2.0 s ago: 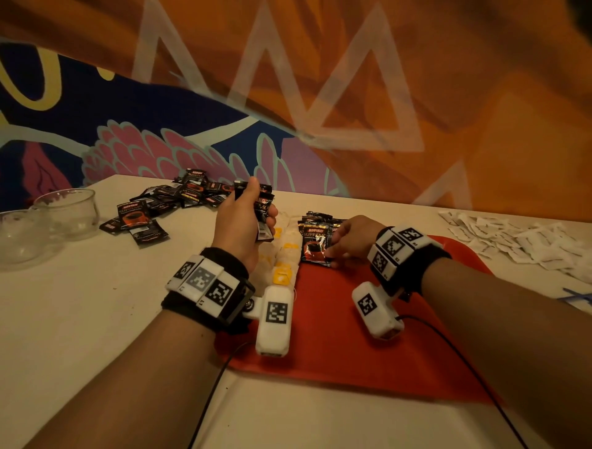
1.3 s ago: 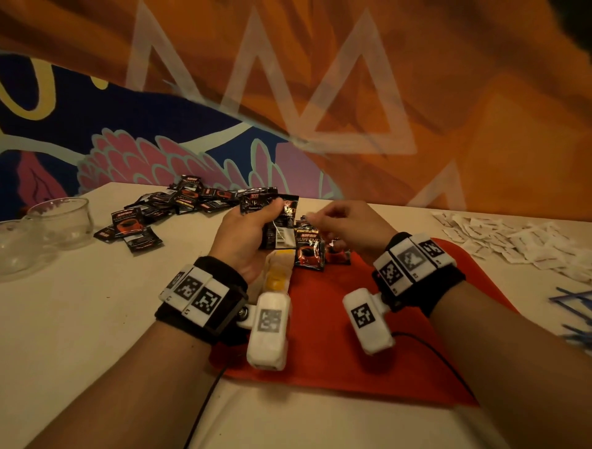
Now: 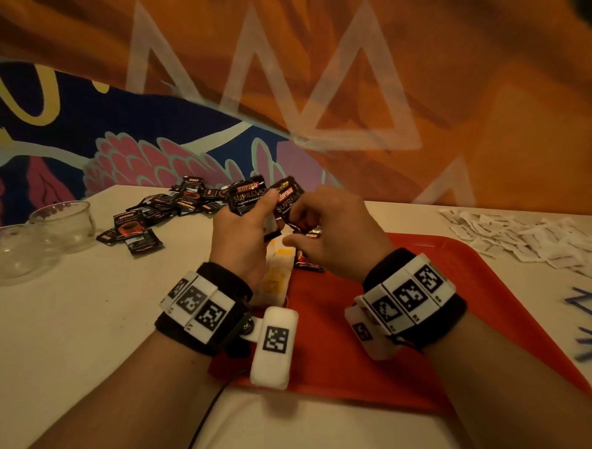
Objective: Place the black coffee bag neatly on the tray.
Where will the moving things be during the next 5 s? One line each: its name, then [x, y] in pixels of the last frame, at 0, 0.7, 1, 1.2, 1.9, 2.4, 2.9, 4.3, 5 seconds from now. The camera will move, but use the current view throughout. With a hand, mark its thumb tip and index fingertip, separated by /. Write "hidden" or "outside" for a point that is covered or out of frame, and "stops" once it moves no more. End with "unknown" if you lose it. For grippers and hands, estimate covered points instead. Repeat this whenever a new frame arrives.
black coffee sachet: [287, 198] [291, 228] [298, 228] [298, 228] [342, 250] [338, 254] [336, 261] stops
black coffee sachet: [247, 196] [254, 197] [255, 201] [257, 204] [254, 214] [256, 218] [266, 217] [287, 208] [301, 225]
left hand: [273, 192]/[271, 188] [286, 197]/[278, 192] [282, 195]/[281, 194] [282, 199]/[281, 197] [269, 198]/[272, 199] [265, 199]/[269, 201] [270, 200]/[274, 195] [265, 189]/[269, 190] [252, 184]/[256, 190]
right hand: [282, 237]/[292, 223] [301, 229]/[295, 221] [309, 234]/[308, 228] [313, 236]/[311, 232] [354, 255]/[358, 254] [348, 257]/[354, 257] [308, 226]/[320, 229] [297, 227]/[300, 212] [309, 237]/[311, 244]

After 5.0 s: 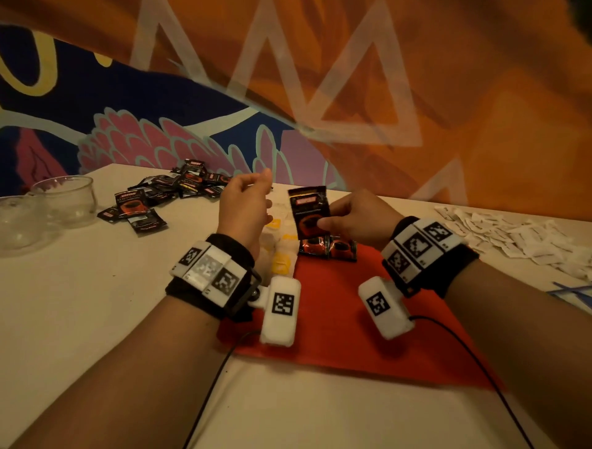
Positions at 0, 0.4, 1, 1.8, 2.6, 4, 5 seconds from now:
black coffee sachet: [310, 211] [320, 241] [314, 243] [312, 252] [312, 252] hidden hidden
bunch of black coffee sachets: [133, 211] [133, 211] [133, 211] [133, 211] [151, 228] [132, 264] [155, 275]
left hand: [266, 167]/[269, 174] [263, 174]/[263, 178] [268, 180]/[266, 180] [186, 191]/[177, 167] [158, 245]/[173, 226] [140, 281]/[166, 219] [179, 277]/[192, 253]
right hand: [317, 223]/[319, 230] [329, 251]/[336, 245] [321, 249]/[336, 246] [279, 221]/[294, 215] [237, 231]/[249, 225] [198, 256]/[211, 247] [206, 267]/[220, 260]

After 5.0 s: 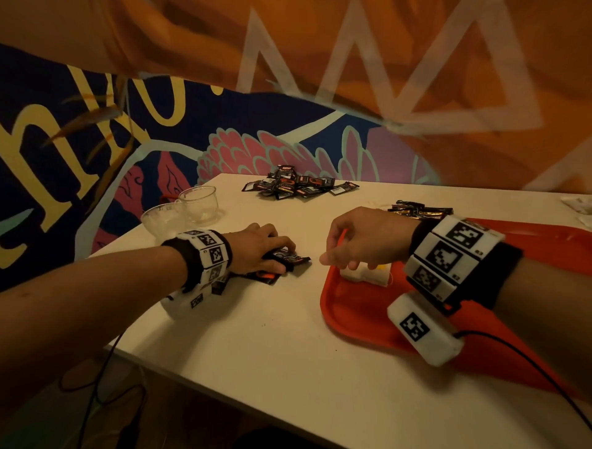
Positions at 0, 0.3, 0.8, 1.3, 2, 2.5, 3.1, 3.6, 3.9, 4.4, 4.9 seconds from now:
bunch of black coffee sachets: [275, 264] [273, 263] [241, 246] [239, 273] [260, 270] [257, 266] [285, 254] [371, 195] [456, 162] [515, 141] [516, 153]
left hand: [286, 268]/[293, 248] [281, 267]/[285, 253] [256, 231]/[255, 223] [238, 285]/[248, 256] [261, 271]/[269, 255] [266, 264]/[263, 255] [300, 243]/[301, 238] [367, 164]/[372, 164] [430, 142]/[423, 149] [493, 135]/[484, 119] [488, 138]/[490, 153]
right hand: [316, 259]/[325, 253] [321, 259]/[331, 254] [328, 261]/[338, 255] [315, 268]/[326, 262] [331, 269]/[341, 265] [336, 271]/[346, 267] [315, 242]/[310, 223] [368, 208]/[370, 207] [399, 194]/[402, 161] [450, 175]/[459, 135] [469, 174]/[468, 147]

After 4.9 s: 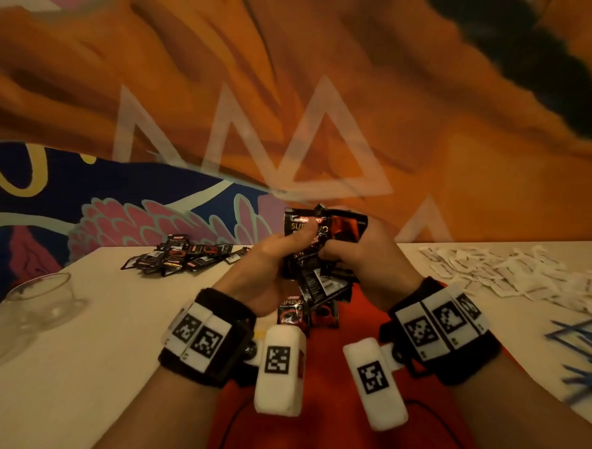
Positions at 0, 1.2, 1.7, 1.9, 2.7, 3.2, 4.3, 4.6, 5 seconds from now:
bunch of black coffee sachets: [321, 252] [319, 246] [312, 260] [310, 256] [321, 245] [319, 240] [318, 236] [321, 234] [325, 241]
left hand: [319, 224]/[333, 232] [328, 226]/[344, 227] [317, 247]/[339, 230] [310, 243]/[335, 228] [319, 212]/[353, 221] [309, 203]/[354, 216] [311, 207]/[342, 211] [305, 202]/[328, 191] [301, 200]/[340, 211]
right hand: [319, 253]/[315, 227] [316, 246]/[336, 193] [295, 311]/[285, 235] [287, 305]/[288, 228] [292, 291]/[297, 214] [296, 296]/[313, 198] [311, 266]/[328, 228] [307, 260]/[333, 220] [304, 279]/[329, 232]

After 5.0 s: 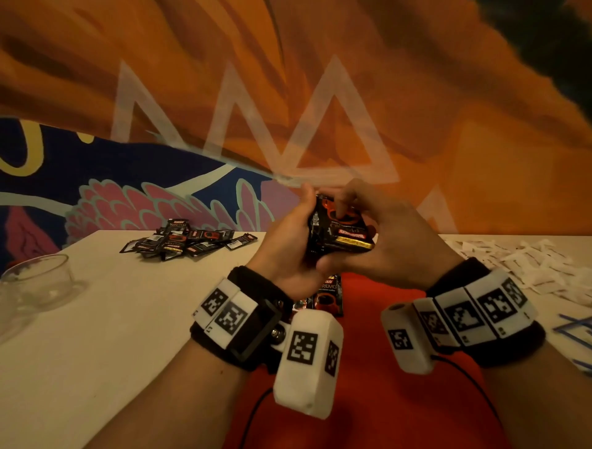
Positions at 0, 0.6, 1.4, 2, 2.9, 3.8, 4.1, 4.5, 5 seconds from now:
bunch of black coffee sachets: [337, 226] [330, 239] [291, 215] [277, 211] [249, 211] [280, 222] [268, 214] [254, 205] [266, 197]
black coffee sachet: hidden hidden [347, 225] [325, 232] [324, 300] [327, 307] stops
black coffee sachet: hidden hidden hidden hidden hidden hidden [298, 226] [304, 207] [300, 207]
left hand: [311, 183]/[351, 196] [334, 233]/[351, 223] [316, 221]/[314, 201] [305, 215]/[299, 202] [267, 201]/[264, 198] [306, 219]/[303, 213] [296, 209]/[296, 204] [287, 194]/[267, 191] [295, 198]/[282, 184]
right hand: [315, 264]/[342, 216] [316, 285]/[335, 232] [345, 223]/[348, 208] [334, 239]/[341, 238] [341, 303]/[345, 302] [296, 231]/[307, 222] [305, 238]/[312, 226] [316, 226]/[322, 217] [301, 232]/[317, 221]

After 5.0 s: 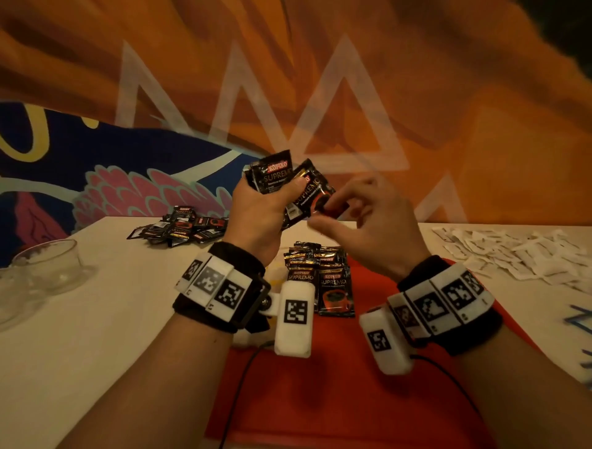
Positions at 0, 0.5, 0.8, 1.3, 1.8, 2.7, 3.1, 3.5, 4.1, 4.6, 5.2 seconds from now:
bunch of black coffee sachets: [274, 182] [291, 196] [291, 197] [242, 185] [215, 176] [221, 181] [245, 188] [278, 204] [266, 187] [282, 199] [254, 195]
black coffee sachet: [311, 190] [325, 213] [323, 236] [311, 266] [293, 295] [292, 299] [299, 287] stops
black coffee sachet: hidden hidden hidden hidden hidden hidden hidden [302, 201] [305, 192] [318, 217] [342, 286]
left hand: [303, 183]/[290, 169] [318, 198]/[314, 175] [310, 205]/[314, 181] [259, 176]/[257, 171] [231, 162]/[229, 159] [237, 167]/[236, 164] [249, 182]/[255, 177] [307, 197]/[299, 187] [292, 187]/[271, 162] [305, 196]/[293, 172] [268, 174]/[270, 180]
right hand: [310, 218]/[326, 207] [326, 227]/[324, 223] [331, 225]/[329, 226] [321, 263]/[328, 260] [310, 290]/[318, 290] [308, 288]/[317, 262] [310, 246]/[320, 237] [301, 217]/[312, 209] [299, 219]/[310, 210] [322, 224]/[319, 216] [353, 289]/[365, 293]

